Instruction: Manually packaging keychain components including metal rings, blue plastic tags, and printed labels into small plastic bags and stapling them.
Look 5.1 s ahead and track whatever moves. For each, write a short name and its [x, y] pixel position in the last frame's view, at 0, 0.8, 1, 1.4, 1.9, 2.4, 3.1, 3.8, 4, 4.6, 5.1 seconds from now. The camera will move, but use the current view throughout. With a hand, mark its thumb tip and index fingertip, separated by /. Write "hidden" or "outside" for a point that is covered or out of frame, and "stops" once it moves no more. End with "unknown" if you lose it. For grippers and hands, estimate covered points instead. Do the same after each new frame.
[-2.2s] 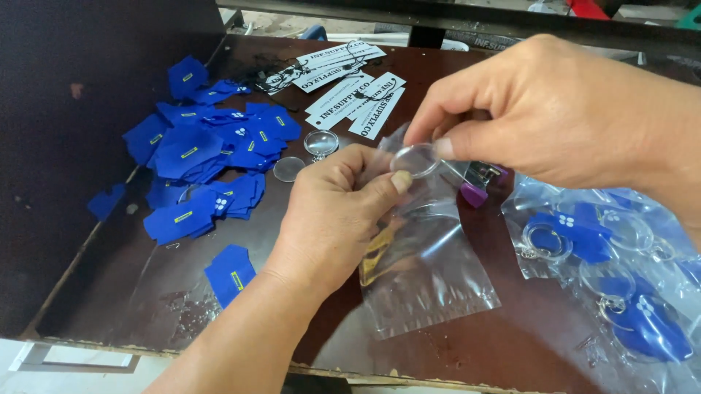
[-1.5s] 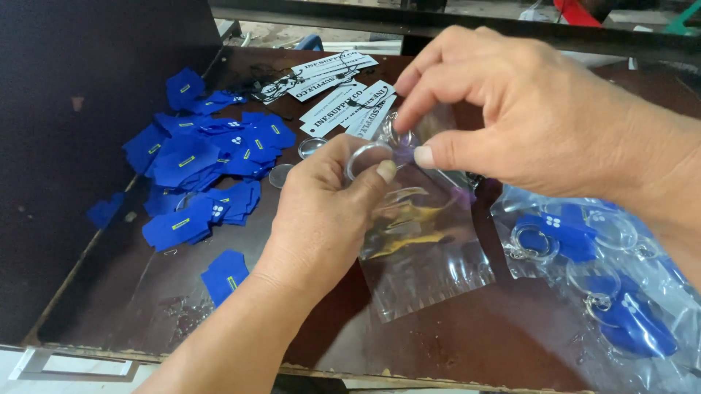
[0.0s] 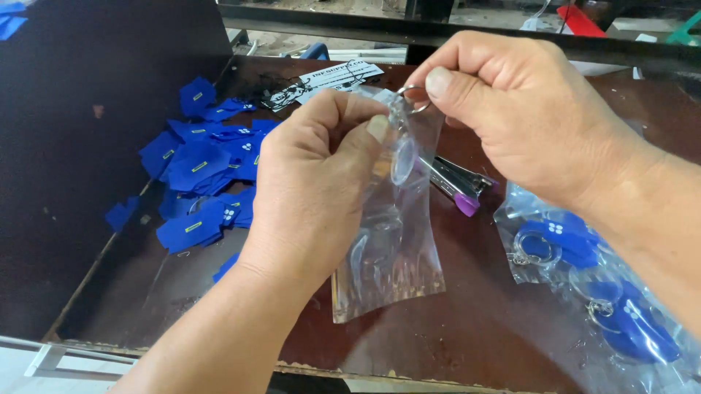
clear plastic bag: [389, 213] [382, 163] [386, 173] [395, 194] [384, 219] [388, 164] [366, 223] [396, 251] [384, 244] [393, 245] [387, 252]
clear round keychain with metal ring: [405, 137] [413, 113] [420, 119] [417, 144] [423, 160] [378, 215] [369, 257] [388, 282] [384, 276] [395, 283] [391, 305]
left hand: [380, 123]/[390, 127] [375, 52]/[396, 57] [369, 65]/[396, 72] [378, 85]/[375, 101] [377, 116]/[384, 138] [400, 57]/[406, 82] [345, 206]/[357, 199] [374, 248]/[374, 250] [364, 239]/[362, 245] [360, 233]/[356, 246] [358, 229]/[378, 209]
right hand: [426, 79]/[407, 99] [440, 57]/[428, 46] [441, 54]/[426, 43] [406, 124]/[398, 94] [446, 103]/[449, 78] [479, 23]/[465, 25] [406, 150]/[393, 164] [316, 182]/[292, 156] [297, 185]/[285, 165] [322, 189]/[317, 174] [355, 183]/[367, 173]

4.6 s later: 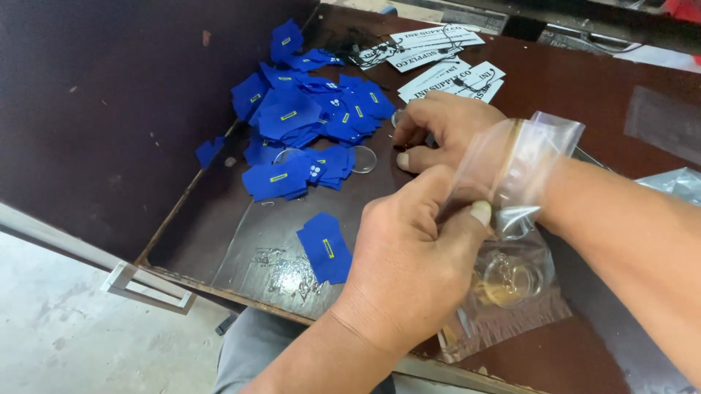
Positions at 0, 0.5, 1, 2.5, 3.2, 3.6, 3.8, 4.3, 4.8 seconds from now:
clear plastic bag: [513, 235] [503, 242] [495, 249] [507, 251] [499, 246] [500, 239] [497, 233] [531, 198] [538, 179]
clear round keychain with metal ring: [508, 278] [499, 301] [488, 308] [500, 316] [501, 298] [499, 289] [499, 287] [522, 262] [515, 245]
clear round keychain with metal ring: [400, 120] [417, 129] [458, 147] [506, 180] stops
clear plastic disc: [363, 160] [363, 160] [363, 160] hidden [586, 126] [582, 160] [596, 136] [654, 82] [641, 96]
left hand: [472, 215]/[465, 229] [472, 211]/[500, 193] [468, 195]/[478, 206] [478, 212]/[479, 226] [492, 219]/[474, 217] [490, 212]/[472, 212] [485, 197]/[473, 207] [519, 160]/[511, 168] [535, 127]/[546, 132]
right hand: [406, 161]/[402, 145] [444, 161]/[458, 152] [498, 157]/[521, 152] [469, 98]/[482, 81] [560, 108]/[564, 96] [564, 127]/[567, 119] [590, 102]/[574, 95] [656, 59]/[638, 54] [641, 68]/[618, 63]

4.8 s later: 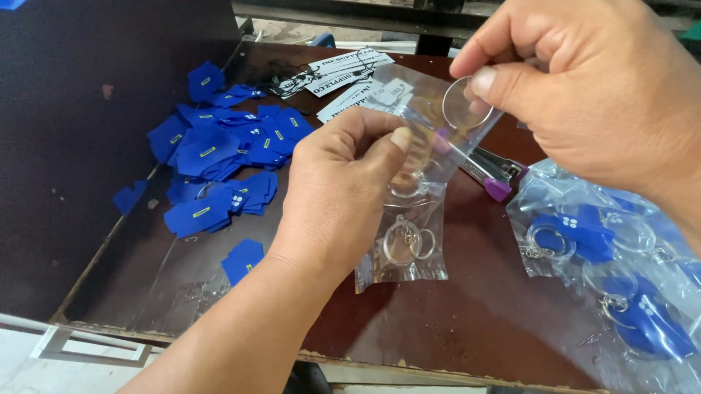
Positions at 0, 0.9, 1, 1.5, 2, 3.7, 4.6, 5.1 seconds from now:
clear plastic bag: [416, 181] [412, 192] [409, 192] [393, 198] [384, 217] hidden [313, 162] [373, 207]
clear round keychain with metal ring: [407, 242] [411, 242] [409, 241] [396, 240] [394, 253] hidden [323, 225] [375, 258]
clear plastic disc: [468, 103] [456, 116] [457, 108] [462, 104] [440, 135] [350, 178] [362, 226] [470, 70]
left hand: [404, 136]/[414, 139] [396, 135]/[393, 152] [392, 136]/[388, 148] [376, 144]/[372, 155] [367, 164]/[365, 169] unknown
right hand: [478, 78]/[461, 75] [463, 91]/[454, 93] [467, 84]/[457, 79] [472, 82]/[464, 76] [450, 118]/[444, 114] [398, 223]/[387, 188] [380, 226]/[389, 210] [481, 64]/[486, 46]

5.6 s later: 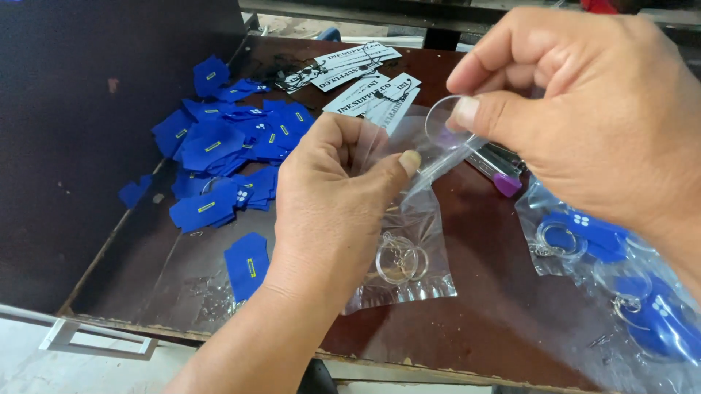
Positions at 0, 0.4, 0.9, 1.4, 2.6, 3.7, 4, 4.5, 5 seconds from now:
clear plastic bag: [405, 208] [415, 218] [419, 237] [417, 239] [334, 117] [318, 103] [303, 105] [374, 132] [392, 164]
clear round keychain with metal ring: [401, 262] [409, 273] [410, 291] [409, 290] [347, 183] [315, 152] [299, 158] [368, 212] [389, 229]
clear plastic disc: [451, 121] [469, 114] [472, 115] [440, 176] [393, 178] [350, 143] [332, 148] [399, 189] [429, 223]
blue tag with yellow label: [248, 266] [248, 266] [248, 266] [248, 266] [248, 266] [248, 266] [233, 266] [417, 225] [467, 198]
left hand: [412, 154]/[387, 156] [419, 169]/[400, 162] [424, 191]/[401, 181] [424, 195]/[402, 180] [315, 103]/[323, 105] [289, 51]/[298, 59] [272, 57]/[285, 63] [329, 118]/[350, 128] [361, 144]/[372, 146]
right hand: [451, 110]/[455, 103] [473, 94]/[469, 94] [476, 108]/[473, 101] [449, 157]/[438, 158] [425, 180]/[416, 185] [310, 343]/[281, 261] [295, 345]/[269, 273] [421, 237]/[433, 233] [472, 207]/[467, 190]

